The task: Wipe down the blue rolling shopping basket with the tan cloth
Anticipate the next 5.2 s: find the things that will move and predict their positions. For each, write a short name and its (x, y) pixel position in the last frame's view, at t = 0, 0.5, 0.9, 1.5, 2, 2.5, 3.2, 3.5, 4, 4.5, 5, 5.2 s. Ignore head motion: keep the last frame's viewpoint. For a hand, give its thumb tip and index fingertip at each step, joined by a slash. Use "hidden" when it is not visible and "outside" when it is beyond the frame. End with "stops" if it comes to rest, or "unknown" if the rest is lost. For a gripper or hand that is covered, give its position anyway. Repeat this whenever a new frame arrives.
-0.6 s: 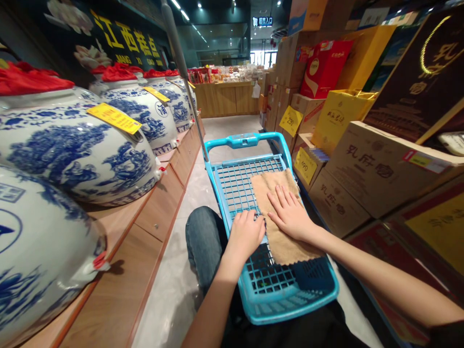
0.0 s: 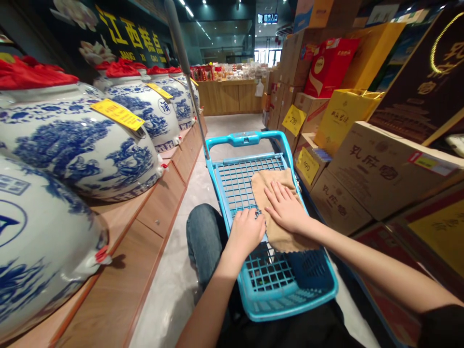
tan cloth: (281, 210) (268, 181) (264, 178) (267, 182) (272, 192) (279, 208) (264, 183) (262, 177) (268, 185) (271, 192) (248, 178) (238, 182)
right hand: (265, 207)/(263, 188) (251, 171)/(252, 157) (246, 161)/(250, 153) (248, 179)/(249, 161) (256, 202)/(253, 184) (271, 228)/(261, 208) (251, 179)/(246, 166) (248, 169)/(244, 156) (251, 189)/(248, 172) (255, 197)/(250, 181) (229, 175)/(227, 161) (219, 175)/(219, 162)

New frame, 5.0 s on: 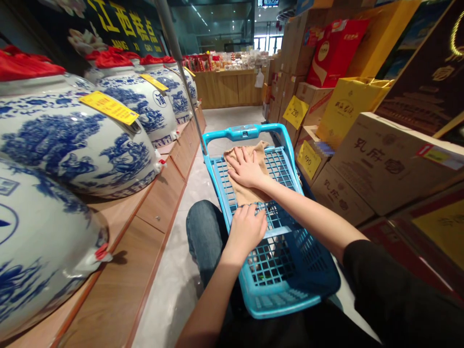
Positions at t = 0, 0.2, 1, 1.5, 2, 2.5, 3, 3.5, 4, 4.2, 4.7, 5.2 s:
tan cloth: (248, 174) (238, 178) (238, 177) (239, 177) (236, 180) (238, 204) (238, 197) (240, 196) (237, 198) (237, 199) (239, 216) (235, 182)
left hand: (264, 216)/(263, 214) (263, 216)/(262, 216) (261, 216)/(263, 213) (259, 211)/(262, 203) (258, 170)/(250, 156) (263, 210)/(256, 188) (261, 190)/(253, 176) (266, 180)/(256, 175) (258, 175)/(251, 174) (256, 175)/(250, 175) (266, 217)/(259, 196) (254, 172)/(247, 158)
right hand: (228, 171)/(226, 156) (218, 171)/(218, 157) (259, 167)/(256, 165) (260, 167)/(258, 168) (263, 167)/(258, 167) (263, 168)/(258, 171) (262, 167)/(260, 168) (265, 162)/(263, 167) (270, 174)/(267, 176) (261, 188)/(264, 183) (268, 182)/(265, 182) (270, 181)/(265, 181)

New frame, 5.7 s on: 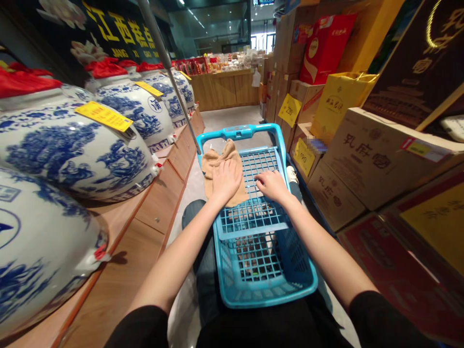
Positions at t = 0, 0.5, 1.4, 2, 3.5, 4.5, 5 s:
tan cloth: (224, 176) (228, 205) (235, 202) (232, 199) (236, 202) (226, 177) (230, 192)
left hand: (240, 172)/(235, 162) (254, 220)/(251, 197) (257, 220)/(254, 198) (253, 209)/(244, 188) (257, 223)/(251, 199) (239, 174)/(235, 161) (244, 200)/(244, 184)

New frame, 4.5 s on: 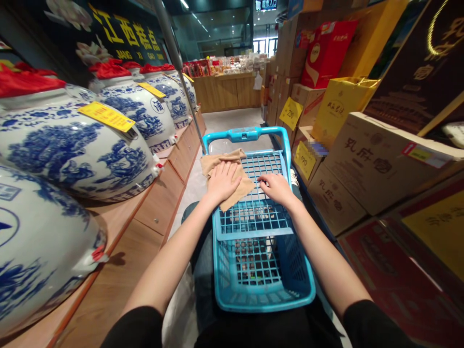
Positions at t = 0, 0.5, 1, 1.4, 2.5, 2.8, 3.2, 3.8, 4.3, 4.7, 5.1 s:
tan cloth: (227, 179) (230, 194) (227, 166) (226, 180) (234, 203) (234, 208) (236, 206) (234, 199) (234, 201) (234, 204) (237, 208)
left hand: (240, 177)/(236, 163) (244, 203)/(244, 186) (239, 165)/(234, 151) (242, 191)/(243, 177) (249, 216)/(251, 195) (256, 253)/(261, 223) (254, 220)/(257, 198) (253, 212)/(253, 191) (251, 216)/(255, 195) (249, 221)/(254, 201) (253, 238)/(260, 216)

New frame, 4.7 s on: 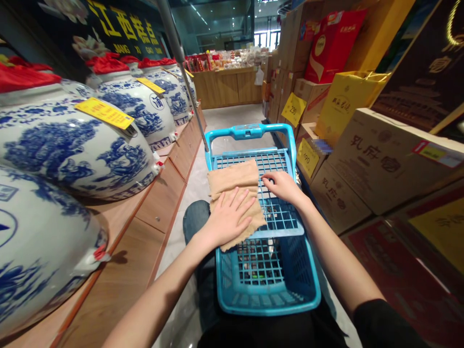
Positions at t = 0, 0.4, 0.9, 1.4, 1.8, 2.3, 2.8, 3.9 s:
tan cloth: (236, 204) (239, 208) (241, 207) (250, 208) (244, 208) (261, 204) (236, 198) (225, 91)
blue rolling shopping basket: (260, 223) (260, 224) (260, 224) (259, 225) (260, 224) (259, 224) (260, 220) (260, 205)
left hand: (252, 221)/(257, 201) (257, 239)/(264, 216) (257, 242)/(263, 219) (274, 245)/(279, 219) (263, 245)/(269, 218) (280, 243)/(291, 220) (243, 220)/(256, 208) (227, 94)/(232, 61)
right hand: (263, 180)/(260, 183) (264, 181)/(259, 183) (265, 182)/(260, 184) (264, 181)/(262, 186) (266, 177)/(262, 184) (268, 174)/(270, 190) (262, 171)/(264, 179) (321, 92)/(279, 100)

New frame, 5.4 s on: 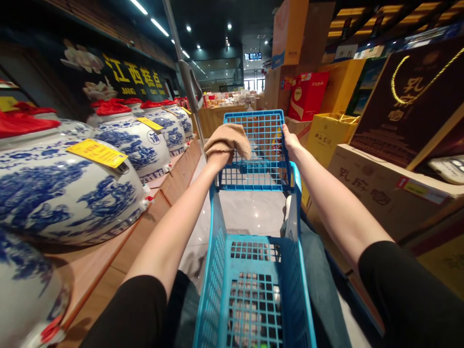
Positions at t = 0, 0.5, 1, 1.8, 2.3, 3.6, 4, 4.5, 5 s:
tan cloth: (228, 141) (234, 157) (222, 165) (240, 167) (228, 165) (235, 162) (228, 167) (226, 167) (230, 164)
blue rolling shopping basket: (255, 237) (252, 222) (248, 222) (242, 222) (235, 219) (241, 221) stops
left hand: (231, 148)/(233, 146) (235, 164)/(237, 155) unknown
right hand: (283, 124)/(275, 137) (277, 135)/(272, 138) (217, 169)/(212, 158) (243, 164)/(233, 159) (218, 177)/(211, 166) (237, 172)/(228, 162) (226, 179)/(218, 170) (231, 176)/(219, 171) (229, 172)/(222, 165)

